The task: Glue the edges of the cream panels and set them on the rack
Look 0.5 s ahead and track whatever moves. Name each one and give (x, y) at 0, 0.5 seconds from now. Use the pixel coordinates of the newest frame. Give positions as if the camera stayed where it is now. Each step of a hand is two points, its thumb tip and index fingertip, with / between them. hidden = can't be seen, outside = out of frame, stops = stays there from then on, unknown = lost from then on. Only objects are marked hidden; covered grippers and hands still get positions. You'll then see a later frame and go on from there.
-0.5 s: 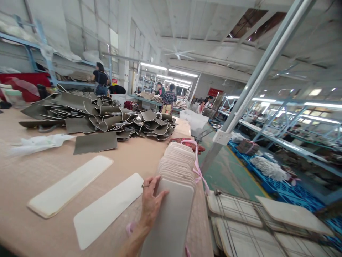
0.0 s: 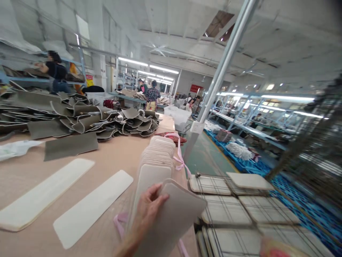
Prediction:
cream rounded panel: (170, 220) outside
left hand: (168, 195)/(169, 190) outside

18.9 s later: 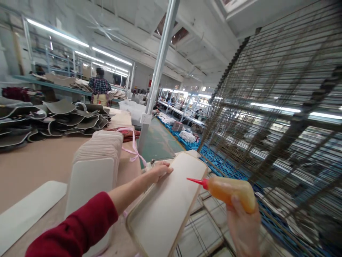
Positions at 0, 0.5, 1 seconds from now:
glue bottle with red nozzle: (230, 191) (229, 218) (235, 207)
cream rounded panel: (168, 203) (173, 204) (177, 208)
left hand: (175, 172)/(175, 170) (174, 176)/(180, 173) (181, 179)/(188, 173)
right hand: (235, 194)/(243, 188) (234, 219)/(240, 208) (239, 213)/(244, 203)

